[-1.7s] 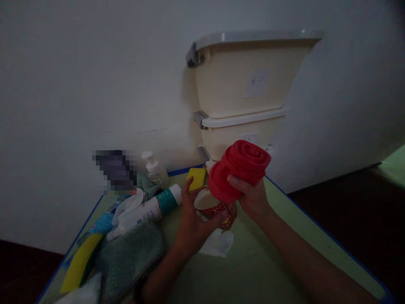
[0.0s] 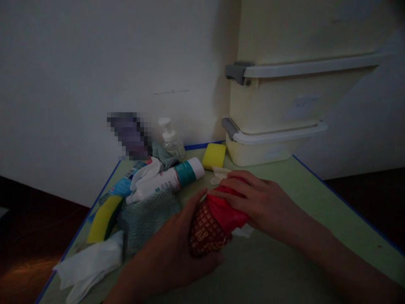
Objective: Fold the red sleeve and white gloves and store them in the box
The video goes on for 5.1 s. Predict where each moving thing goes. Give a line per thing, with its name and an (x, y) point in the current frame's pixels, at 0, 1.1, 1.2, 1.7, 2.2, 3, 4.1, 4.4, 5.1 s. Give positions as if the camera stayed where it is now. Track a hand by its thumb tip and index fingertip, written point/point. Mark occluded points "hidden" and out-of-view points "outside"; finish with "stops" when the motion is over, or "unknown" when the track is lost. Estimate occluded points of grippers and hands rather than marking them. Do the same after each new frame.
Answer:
red rolled plastic bags: (228, 209) (229, 219) (231, 222) (238, 228) (231, 223) (225, 223) (195, 214) (197, 221) (191, 207)
red and gold paper sleeve: (208, 230) (206, 237) (203, 247) (204, 259) (206, 258) (201, 257) (162, 198) (170, 200) (164, 196)
left hand: (219, 257)/(207, 190) (220, 258)/(208, 190) (217, 255)/(209, 193) (215, 252)/(220, 201) (215, 254)/(221, 202) (215, 244)/(222, 201) (161, 189)/(163, 181) (180, 202)/(171, 184) (179, 189)/(174, 184)
right hand: (230, 205)/(211, 193) (229, 216)/(207, 192) (232, 227)/(206, 201) (247, 259)/(213, 210) (230, 240)/(210, 218) (224, 246)/(209, 209) (200, 233)/(196, 194) (198, 237)/(193, 198) (199, 231)/(200, 190)

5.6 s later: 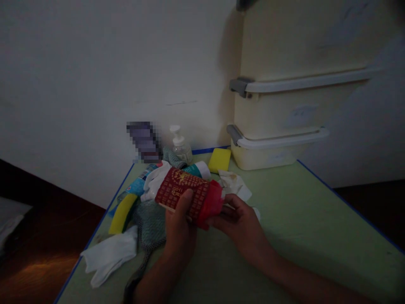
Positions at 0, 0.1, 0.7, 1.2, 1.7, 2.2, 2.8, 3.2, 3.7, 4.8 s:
red rolled plastic bags: (208, 203) (208, 204) (197, 198) (200, 194) (230, 199) (230, 198) (235, 207) (237, 207) (222, 193) (230, 210)
red and gold paper sleeve: (182, 194) (182, 194) (188, 196) (209, 198) (213, 208) (213, 205) (215, 211) (216, 211) (204, 199) (210, 210)
left hand: (190, 188)/(186, 183) (192, 189)/(187, 185) (198, 193)/(191, 186) (204, 203)/(180, 182) (217, 223)/(209, 194) (214, 217)/(209, 193) (221, 230)/(212, 198) (216, 224)/(216, 198) (218, 214)/(201, 187) (218, 217)/(205, 193)
right hand: (206, 222)/(215, 205) (207, 222)/(216, 206) (203, 221)/(210, 199) (235, 186)/(211, 184) (245, 181)/(236, 179) (235, 186)/(236, 183) (240, 203)/(231, 208) (234, 198)/(233, 190) (240, 202)/(227, 188) (238, 203)/(230, 200)

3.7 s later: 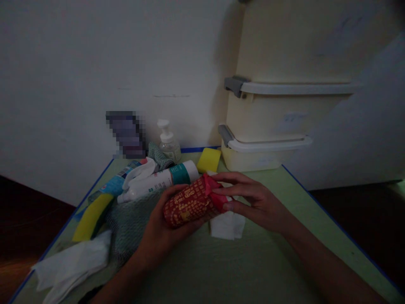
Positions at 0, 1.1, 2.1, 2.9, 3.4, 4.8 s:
red rolled plastic bags: (209, 198) (216, 216) (220, 220) (206, 209) (205, 212) (204, 195)
red and gold paper sleeve: (189, 203) (194, 216) (198, 220) (187, 213) (190, 214) (193, 203)
left hand: (203, 220)/(187, 189) (203, 223)/(191, 196) (196, 209)/(191, 196) (197, 218)/(184, 194) (202, 224)/(186, 197) (200, 223)/(197, 187)
right hand: (226, 207)/(214, 193) (224, 208)/(216, 206) (223, 218)/(214, 209) (217, 219)/(212, 209) (219, 206)/(217, 206) (207, 207)/(202, 178)

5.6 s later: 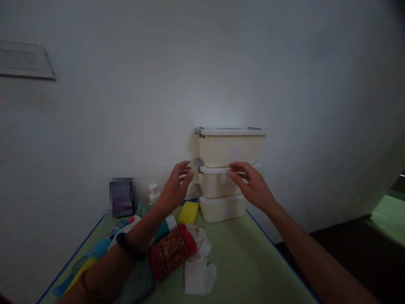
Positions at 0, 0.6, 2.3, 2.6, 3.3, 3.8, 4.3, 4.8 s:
cream plastic storage box: (230, 150) (229, 148) (184, 252) (189, 249) (188, 260) (172, 253) (173, 255) (168, 256)
white box lid with grey handle: (230, 131) (232, 129) (174, 222) (179, 220) (179, 221) (167, 214) (164, 214) (164, 215)
left hand: (192, 173)/(191, 165) (198, 131)/(208, 133) (131, 207)/(135, 189) (133, 208)/(140, 188) (121, 218)/(138, 191) (123, 205)/(127, 185) (128, 197)/(136, 185) (147, 214)/(153, 200)
right hand: (230, 173)/(229, 167) (261, 133)/(248, 137) (212, 194)/(220, 206) unknown

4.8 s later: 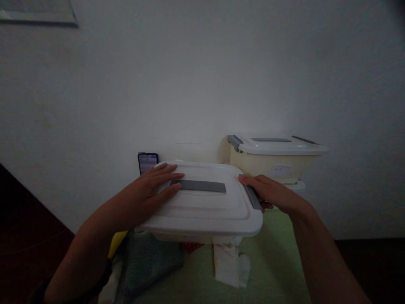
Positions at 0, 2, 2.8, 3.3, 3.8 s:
cream plastic storage box: (196, 236) hidden (183, 198) (183, 198) (190, 200)
white box lid with grey handle: (199, 194) hidden (308, 276) (306, 273) outside
right hand: (238, 179)/(251, 196) (249, 156)/(276, 172) (286, 247)/(300, 256) (284, 247)/(297, 255) (281, 216)/(261, 208)

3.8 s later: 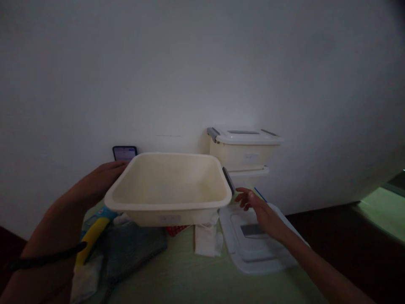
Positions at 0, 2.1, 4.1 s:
red rolled plastic bags: hidden (143, 155) (263, 211)
red and gold paper sleeve: (177, 230) (142, 159) (254, 212)
cream plastic storage box: (171, 189) (231, 218) (272, 210)
left hand: (137, 168)/(142, 173) (145, 154)/(142, 137) (209, 215)/(211, 214)
right hand: (249, 196)/(235, 191) (252, 194)/(247, 193) (300, 191)/(298, 194)

